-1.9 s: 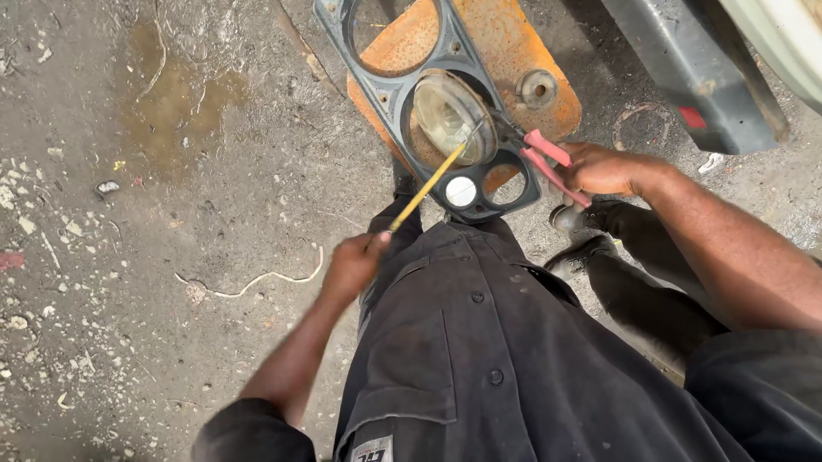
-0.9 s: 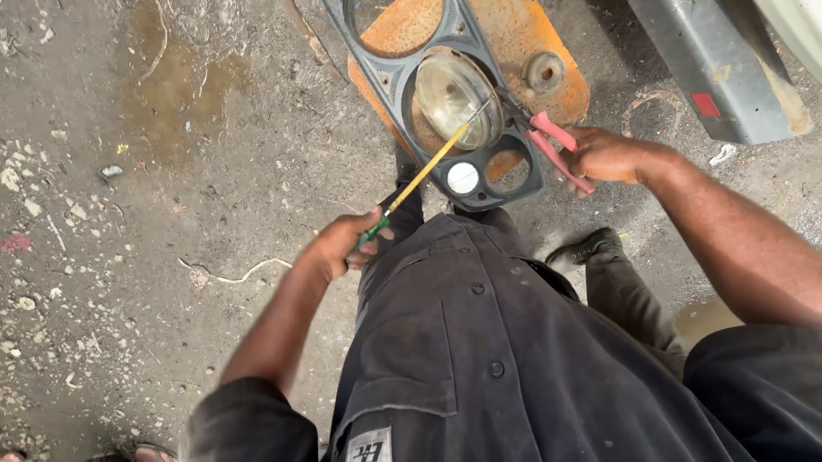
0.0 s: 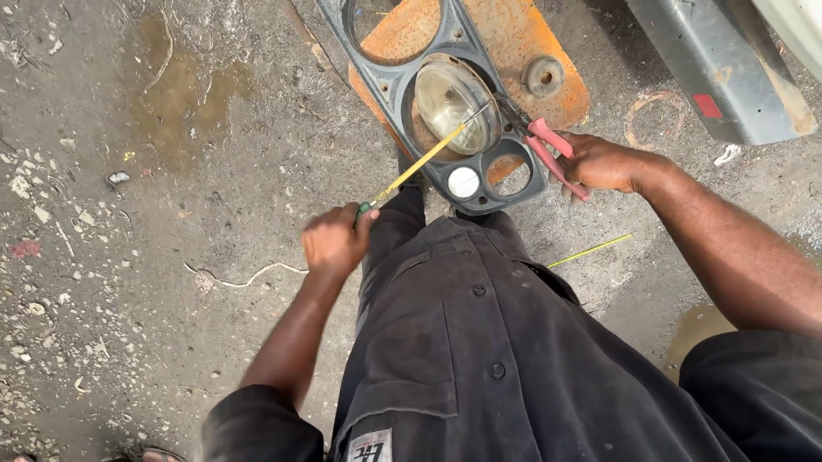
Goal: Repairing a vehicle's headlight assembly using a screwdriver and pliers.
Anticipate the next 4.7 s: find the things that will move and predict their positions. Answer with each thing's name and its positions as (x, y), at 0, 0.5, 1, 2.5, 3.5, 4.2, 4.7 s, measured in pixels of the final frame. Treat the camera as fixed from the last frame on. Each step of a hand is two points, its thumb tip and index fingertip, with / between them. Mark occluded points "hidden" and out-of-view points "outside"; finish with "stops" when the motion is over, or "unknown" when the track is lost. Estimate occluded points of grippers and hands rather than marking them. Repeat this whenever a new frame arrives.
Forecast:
yellow screwdriver with green handle: (411, 172) (412, 172) (406, 180) (412, 184) (403, 173) (408, 183) (489, 50)
pink-handled pliers: (539, 141) (538, 141) (535, 138) (532, 145) (531, 145) (530, 147) (528, 153)
left hand: (380, 211)/(370, 224) (366, 200)/(370, 226) (366, 208)/(358, 228) (378, 225)/(375, 246) (370, 224)/(349, 225) (362, 213)/(362, 241) (453, 117)/(452, 90)
right hand: (564, 180)/(542, 136) (562, 184)/(539, 140) (558, 181)/(538, 142) (556, 188)/(537, 147) (552, 187)/(532, 151) (549, 191)/(529, 149) (546, 195)/(523, 155)

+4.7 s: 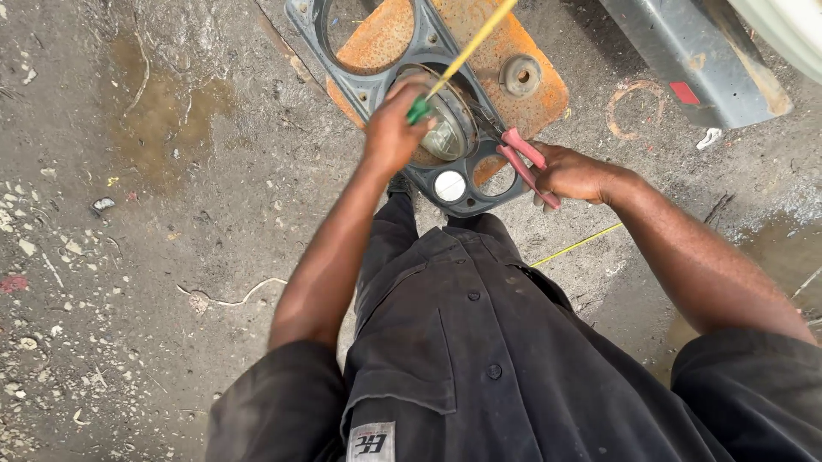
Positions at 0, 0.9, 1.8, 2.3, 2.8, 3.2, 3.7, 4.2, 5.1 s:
yellow screwdriver with green handle: (467, 51) (518, 63) (410, 145) (398, 178) (401, 178) (392, 176) (389, 169) (400, 178) (399, 176)
round glass headlight: (441, 121) (429, 100) (438, 106) (435, 106) (439, 106) (437, 109) (438, 111) stops
left hand: (437, 121)/(434, 94) (462, 119)/(452, 99) (376, 208)/(363, 190) (364, 231)/(353, 211) (370, 224)/(354, 215) (359, 224)/(337, 228) (351, 208)/(339, 212) (355, 211)/(347, 241) (355, 214)/(349, 234)

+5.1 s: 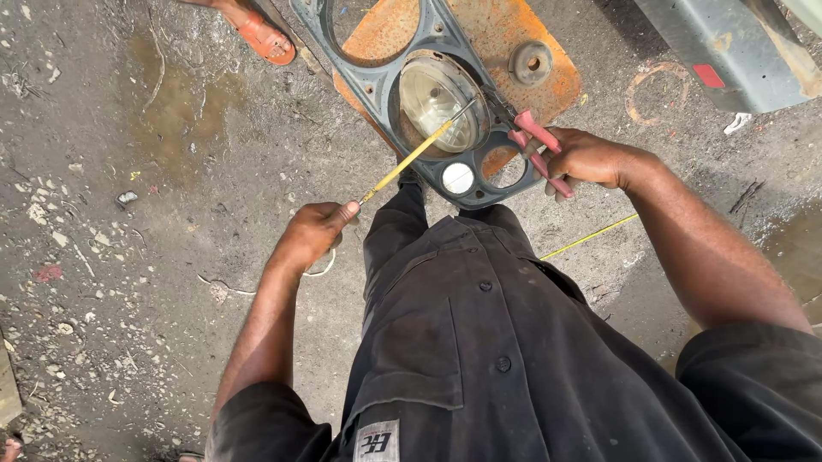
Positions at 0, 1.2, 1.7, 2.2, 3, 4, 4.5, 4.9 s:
yellow screwdriver with green handle: (403, 164) (374, 154) (375, 119) (514, 14) (592, 32) (351, 43) (350, 57) (367, 18)
pink-handled pliers: (528, 135) (528, 106) (533, 96) (523, 53) (521, 32) (513, 34) (490, 86) (535, 113)
round glass headlight: (443, 103) (445, 106) (445, 106) (450, 105) (441, 100) (445, 111) (440, 130) (452, 137)
grey headlight bezel: (406, 62) (406, 62) (406, 62) (406, 62) (406, 62) (402, 64) (398, 86) (402, 75)
left hand: (358, 204)/(354, 225) (361, 218)/(344, 231) (367, 206)/(352, 213) (484, 80)/(480, 59) (521, 69)/(514, 58) (388, 123)/(373, 125) (389, 122)/(381, 119) (403, 82)/(396, 77)
right hand: (551, 177)/(527, 141) (532, 133)/(524, 121) (536, 146)/(524, 122) (510, 86)/(510, 76) (513, 75)/(507, 80) (498, 74)/(498, 74) (472, 147)/(478, 138) (504, 161)/(505, 145)

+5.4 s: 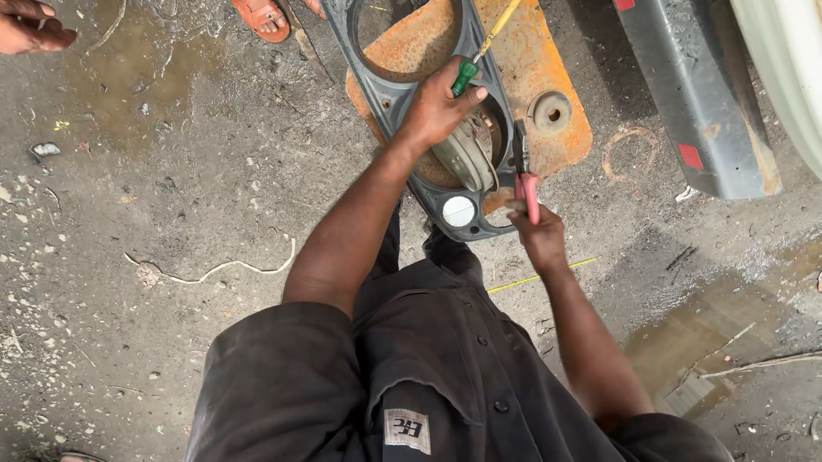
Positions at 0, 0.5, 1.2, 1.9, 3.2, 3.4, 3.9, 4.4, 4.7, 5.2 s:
yellow screwdriver with green handle: (491, 36) (495, 35) (498, 23) (420, 224) (409, 215) (404, 206) (407, 208) (405, 217) (408, 202) (409, 203)
pink-handled pliers: (525, 180) (525, 198) (532, 196) (539, 191) (543, 193) (537, 189) stops
left hand: (487, 93)/(475, 74) (491, 82)/(481, 67) (499, 70)/(480, 43) (386, 268)/(376, 249) (372, 246)/(367, 228) (370, 233)/(371, 222) (373, 226)/(370, 239) (377, 241)/(367, 250) (370, 234)/(348, 228) (378, 234)/(358, 220)
right hand: (515, 214)/(512, 202) (526, 245)/(519, 219) (553, 250)/(533, 215) (549, 234)/(543, 191) (554, 242)/(546, 208) (548, 240)/(545, 214) (552, 240)/(548, 206) stops

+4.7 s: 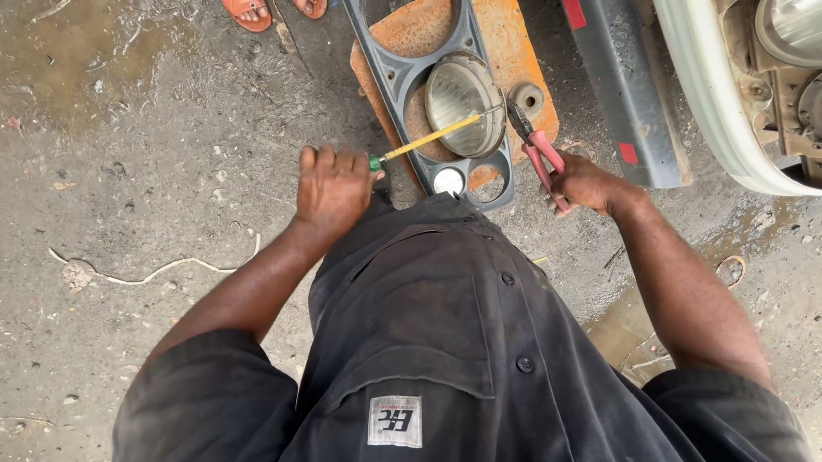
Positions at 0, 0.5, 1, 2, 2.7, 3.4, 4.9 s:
left hand: (377, 173)/(353, 165) (385, 174)/(362, 160) (380, 174)/(362, 180) (382, 158)/(370, 180) (385, 167)/(360, 170) (380, 170)/(358, 156) (372, 186)/(376, 165)

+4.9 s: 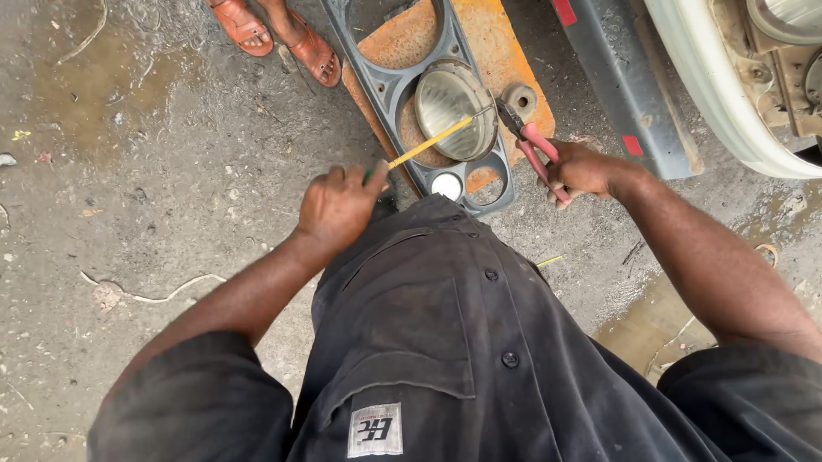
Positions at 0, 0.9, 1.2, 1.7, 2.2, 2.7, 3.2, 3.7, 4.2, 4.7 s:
yellow screwdriver with green handle: (419, 149) (408, 159) (406, 159) (407, 162) (395, 171) (386, 178) (387, 150) (397, 156) (400, 96) (506, 43)
pink-handled pliers: (532, 141) (523, 147) (518, 149) (519, 158) (519, 157) (517, 154) (522, 151) (524, 149) (525, 165) (511, 180)
round glass headlight: (456, 110) (450, 109) (450, 108) (451, 115) (445, 114) (446, 112) (448, 109) (447, 112) (464, 115) (469, 129)
left hand: (372, 190)/(375, 168) (366, 203)/(358, 184) (367, 203)/(357, 182) (356, 204)/(346, 181) (360, 194)/(353, 190) (348, 186)/(348, 216) (344, 187)/(335, 164) (358, 188)/(347, 172) (369, 175)/(354, 157) (477, 96)/(478, 52)
right hand: (545, 180)/(531, 141) (552, 195)/(524, 153) (538, 199)/(518, 155) (536, 206)/(514, 159) (540, 207)/(511, 168) (538, 211)/(505, 162) (544, 205)/(510, 152) (547, 199)/(517, 146) (538, 207)/(512, 170) (514, 220)/(501, 196)

